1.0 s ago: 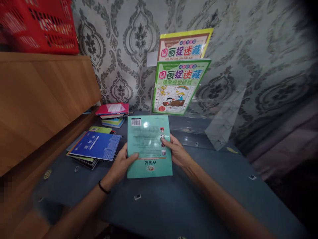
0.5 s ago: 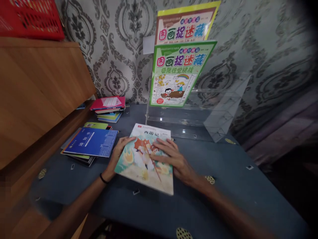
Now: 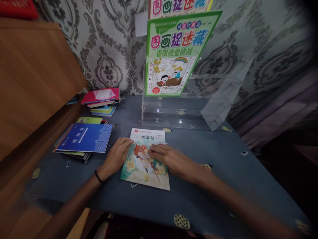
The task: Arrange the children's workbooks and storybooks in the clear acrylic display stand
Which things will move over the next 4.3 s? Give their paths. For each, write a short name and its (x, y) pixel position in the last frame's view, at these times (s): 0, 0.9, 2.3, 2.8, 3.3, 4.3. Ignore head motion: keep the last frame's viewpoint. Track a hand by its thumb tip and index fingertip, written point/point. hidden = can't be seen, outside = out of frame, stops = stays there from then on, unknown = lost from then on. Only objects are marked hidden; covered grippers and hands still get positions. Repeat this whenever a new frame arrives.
Journey to the West storybook with teal and white cover: (147, 157) (152, 148) (148, 153) (146, 157) (151, 151) (151, 142)
left hand: (129, 146)/(135, 143) (151, 140)/(155, 134) (139, 156)/(137, 144) (135, 145)/(135, 147) (134, 138)/(135, 138) (127, 130)/(133, 128)
right hand: (157, 159)/(143, 153) (160, 144)/(158, 135) (155, 168)/(154, 154) (156, 170)/(157, 152) (165, 154)/(163, 138) (167, 150)/(159, 142)

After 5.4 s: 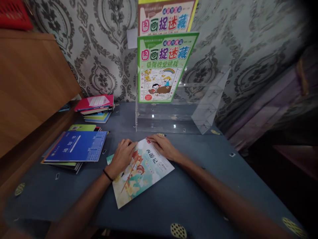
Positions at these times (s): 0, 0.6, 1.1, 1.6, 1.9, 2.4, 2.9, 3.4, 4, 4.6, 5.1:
Journey to the West storybook with teal and white cover: (139, 169) (139, 172) (137, 163) (140, 169) (139, 169) (138, 169) (155, 151) (148, 172) (148, 174) stops
left hand: (134, 148)/(138, 145) (156, 154)/(158, 149) (171, 181)/(178, 176) (139, 157)/(133, 143) (140, 156)/(129, 148) (137, 149)/(127, 152) (151, 158)/(141, 157) (146, 194)/(153, 188) (153, 202)/(153, 188) (131, 156)/(134, 149) (127, 157)/(129, 149)
right hand: (152, 142)/(145, 140) (154, 141)/(147, 136) (152, 143)/(146, 137) (152, 144)/(145, 138) (152, 147)/(147, 138) (158, 164)/(155, 144) (171, 152)/(166, 147) (174, 168)/(161, 168) (155, 159)/(149, 149) (155, 159)/(148, 150) (161, 159)/(156, 150)

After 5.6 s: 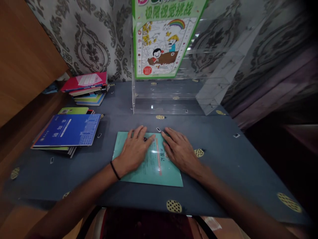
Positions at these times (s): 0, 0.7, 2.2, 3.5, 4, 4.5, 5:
Journey to the West storybook with teal and white cover: (148, 158) (145, 158) (141, 160) (144, 157) stops
left hand: (144, 142)/(153, 135) (121, 140)/(130, 132) (142, 190)/(145, 177) (144, 185)/(149, 176) (136, 148)/(135, 139) (144, 183)/(146, 163) (142, 183)/(153, 168)
right hand: (164, 143)/(158, 133) (141, 147)/(139, 136) (120, 152)/(109, 149) (160, 136)/(149, 130) (160, 137)/(150, 133) stops

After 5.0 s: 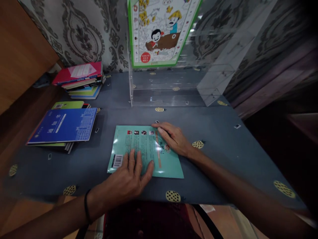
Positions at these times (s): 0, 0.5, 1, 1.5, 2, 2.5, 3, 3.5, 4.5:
Journey to the West storybook with teal and white cover: (144, 149) (144, 147) (144, 123) (142, 136) (147, 143) (150, 141) (150, 144) (143, 148) (142, 149)
left hand: (141, 176)/(153, 161) (141, 171)/(153, 160) (118, 133)/(128, 127) (120, 114)/(125, 118) (127, 132)/(126, 134) (173, 145)/(157, 142) (166, 148)/(157, 147) (141, 130)/(141, 126) (132, 123)/(135, 112)
right hand: (158, 129)/(149, 126) (158, 128)/(149, 127) (177, 111)/(161, 120) (163, 128)/(161, 139) (160, 127)/(159, 135) (167, 135)/(155, 132) (171, 133)/(160, 140) (162, 144)/(167, 153) (170, 135)/(162, 123)

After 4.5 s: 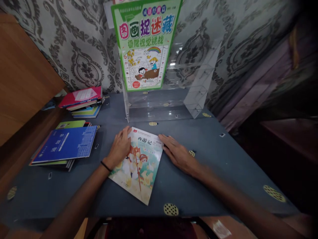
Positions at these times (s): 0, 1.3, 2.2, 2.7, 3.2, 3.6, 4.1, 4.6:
Journey to the West storybook with teal and white cover: (138, 162) (138, 166) (138, 141) (146, 148) (143, 132) (148, 26) (146, 14) (147, 23)
left hand: (129, 138)/(131, 127) (126, 143)/(125, 142) (111, 118)/(120, 119) (119, 143)/(124, 133) unknown
right hand: (162, 146)/(155, 136) (151, 168)/(149, 151) (155, 119)/(148, 127) (168, 145)/(160, 137) (166, 122)/(154, 124) (181, 21)/(177, 31) (177, 5)/(179, 16) (173, 17)/(171, 26)

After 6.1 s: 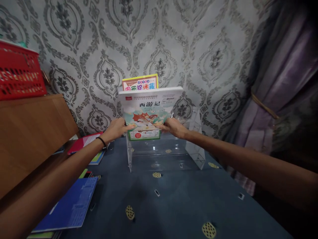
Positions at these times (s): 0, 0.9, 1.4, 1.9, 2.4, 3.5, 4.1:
left hand: (135, 127)/(130, 129) (134, 121)/(132, 120) (132, 125)/(131, 125) (131, 115)/(128, 118) (129, 116)/(126, 122) (130, 115)/(124, 113) (136, 107)/(138, 93)
right hand: (155, 126)/(159, 130) (156, 123)/(162, 127) (156, 124)/(160, 127) (156, 127)/(166, 133) (155, 120)/(160, 123) (154, 122)/(161, 125) (155, 122)/(161, 125)

